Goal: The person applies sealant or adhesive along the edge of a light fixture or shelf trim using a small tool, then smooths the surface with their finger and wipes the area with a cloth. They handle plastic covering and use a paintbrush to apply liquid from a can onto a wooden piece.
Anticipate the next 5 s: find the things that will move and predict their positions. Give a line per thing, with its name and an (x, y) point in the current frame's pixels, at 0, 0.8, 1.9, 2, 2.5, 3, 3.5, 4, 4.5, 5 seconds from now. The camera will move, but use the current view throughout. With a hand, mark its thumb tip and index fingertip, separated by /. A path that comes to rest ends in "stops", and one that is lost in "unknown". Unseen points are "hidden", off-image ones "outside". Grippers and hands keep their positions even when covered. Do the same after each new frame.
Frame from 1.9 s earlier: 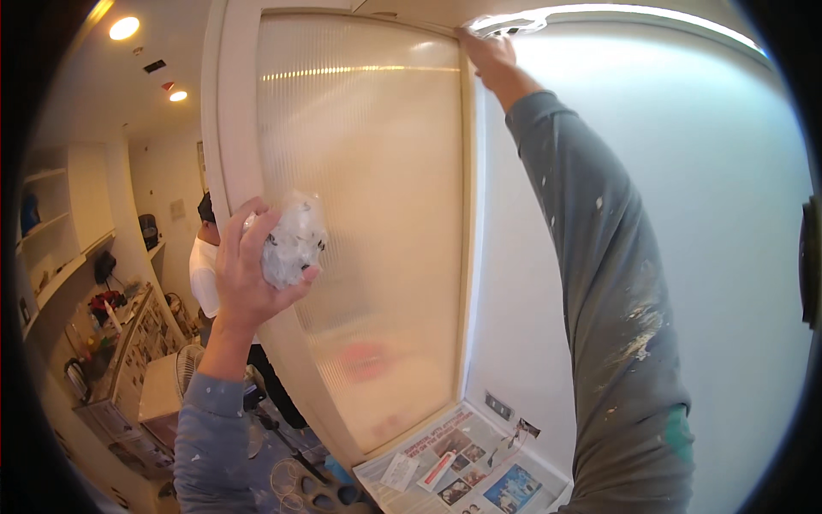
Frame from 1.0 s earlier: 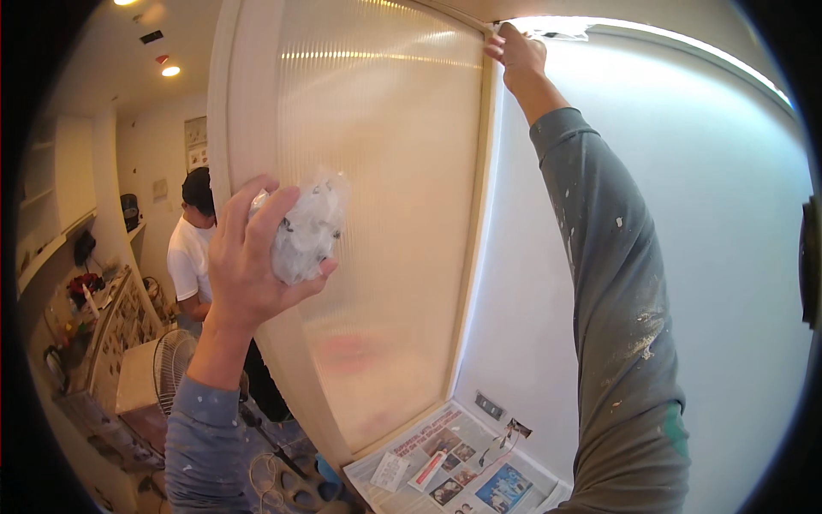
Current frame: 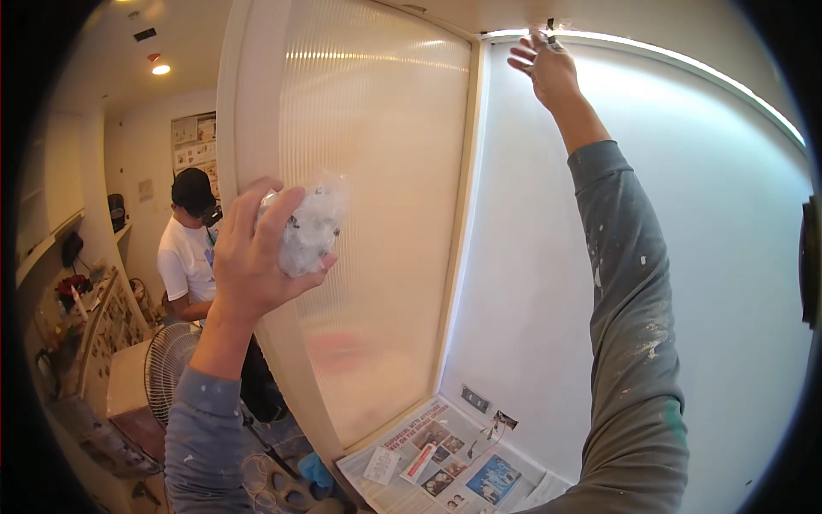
strip of clear plastic tape: (550, 37) (572, 59) (602, 59) (597, 59) (623, 62) (607, 70) (584, 67) (584, 77) (568, 62) (572, 56)
right hand: (535, 40)/(529, 36) (559, 42)/(562, 51) (600, 38)/(594, 39) (597, 38)/(590, 39) (618, 37)/(612, 44) (618, 54)/(610, 51) (587, 38)/(581, 41) (601, 66)/(594, 52) (562, 33)/(560, 46) (562, 42)/(558, 45)

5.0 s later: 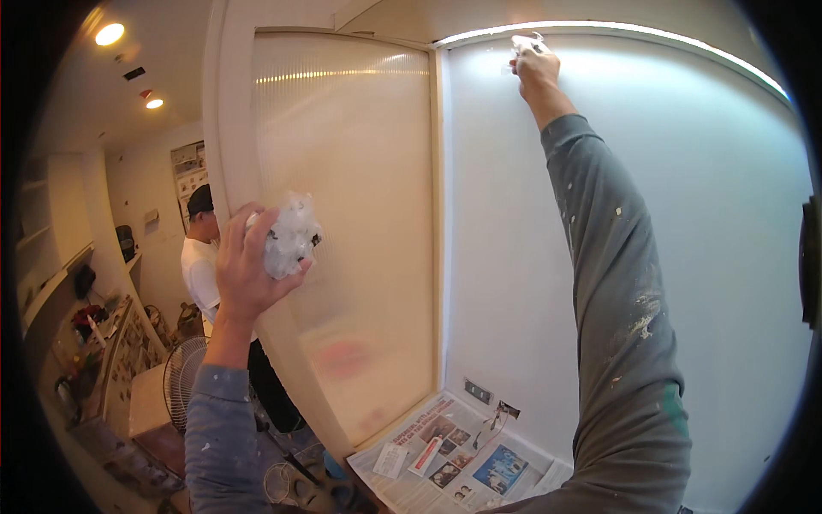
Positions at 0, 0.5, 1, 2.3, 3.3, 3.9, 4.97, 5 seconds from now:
crumpled ball of clear plastic tape: (290, 236) (293, 236) (295, 236) (293, 237) (543, 431) (487, 483) hidden hidden
strip of clear plastic tape: (524, 49) (530, 41) (512, 44) (443, 128) hidden hidden hidden hidden
left hand: (300, 260)/(273, 213) (303, 259)/(276, 211) (306, 258)/(279, 211) (304, 257)/(278, 211) (518, 416)/(506, 384) (488, 380)/(476, 355) (426, 33)/(439, 37) (425, 32)/(437, 36)
right hand: (512, 37)/(509, 40) (520, 24)/(520, 26) (498, 33)/(503, 36) (439, 118)/(426, 119) (542, 427)/(534, 425) (483, 495)/(488, 475) (491, 483)/(499, 475) (491, 483)/(499, 474)

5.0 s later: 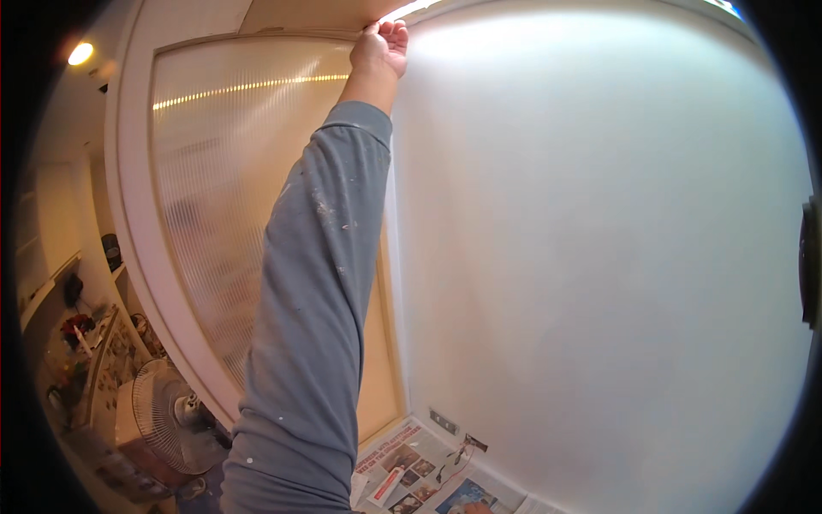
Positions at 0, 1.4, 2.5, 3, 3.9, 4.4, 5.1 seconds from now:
left hand: (366, 21)/(379, 23) (366, 24)/(362, 27) (389, 50)/(394, 55) (396, 14)/(401, 22) (404, 16)/(409, 22) (420, 8)/(426, 12) (398, 27)/(416, 41)

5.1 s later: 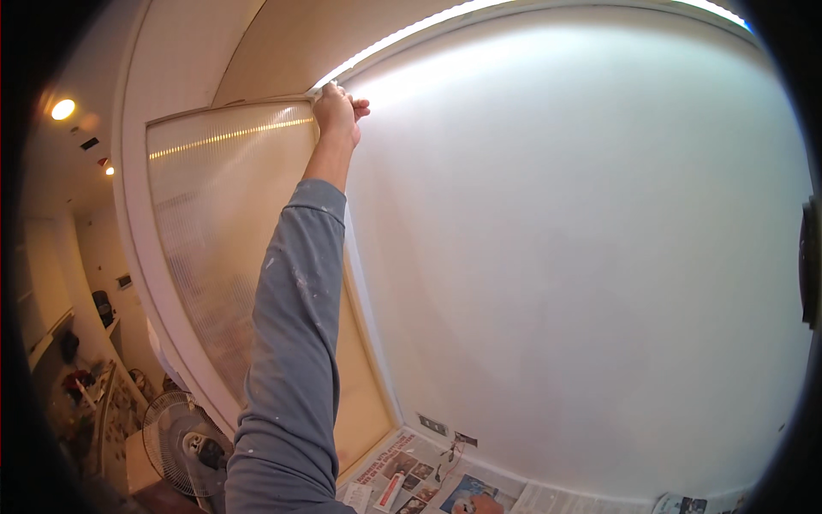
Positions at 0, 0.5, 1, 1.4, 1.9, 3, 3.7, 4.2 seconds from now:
crumpled ball of clear plastic tape: (464, 506) (463, 505) (462, 506) (482, 487) outside hidden hidden outside
left hand: (332, 83)/(347, 93) (326, 74)/(326, 79) (398, 141)/(403, 182) (437, 428)/(442, 428) outside/(468, 492) unknown
right hand: (460, 513)/(472, 506) (461, 512)/(472, 504) (456, 510)/(468, 500) (487, 470)/(490, 464) outside/(489, 502) unknown

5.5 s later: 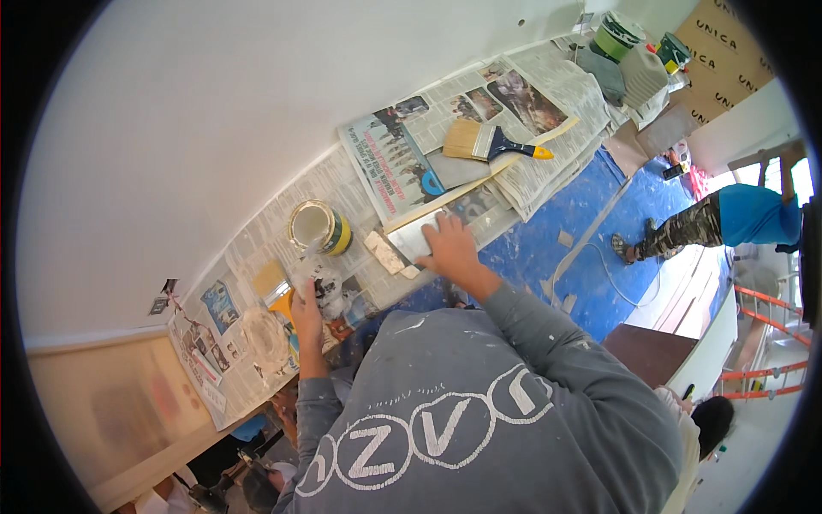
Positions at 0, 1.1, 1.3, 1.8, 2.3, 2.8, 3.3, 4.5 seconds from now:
flat metal putty scraper: (415, 238) (420, 241) (420, 241) (420, 241) (415, 250) (412, 255) (399, 270) (410, 193)
left hand: (304, 282)/(312, 279) (291, 289)/(275, 289) (292, 289)/(279, 288) (291, 295)/(266, 294) (406, 281)/(398, 262) (400, 262)/(375, 238) (374, 275)/(368, 267) (353, 293)/(364, 289)
right hand: (422, 258)/(428, 224) (466, 207)/(464, 201) (469, 215)/(466, 203) (453, 246)/(457, 239) (430, 253)/(439, 224) (425, 255)/(430, 232) (417, 268)/(420, 276) (362, 295)/(380, 297)

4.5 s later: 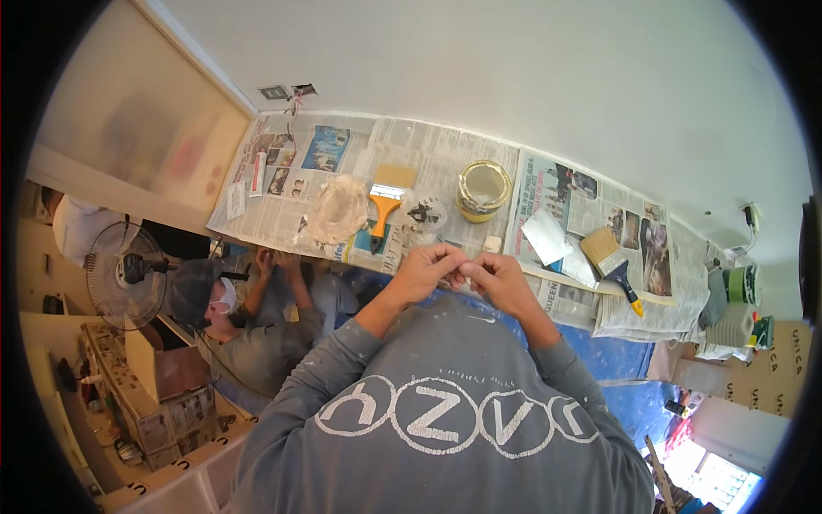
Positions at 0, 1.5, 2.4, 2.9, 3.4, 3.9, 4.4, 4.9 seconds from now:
left hand: (459, 257)/(467, 263) (425, 240)/(422, 218) unknown
right hand: (466, 266)/(470, 279) (440, 243)/(442, 212) (436, 244)/(448, 220) (443, 241)/(456, 218) (443, 241)/(460, 218) (441, 244)/(460, 221) stops

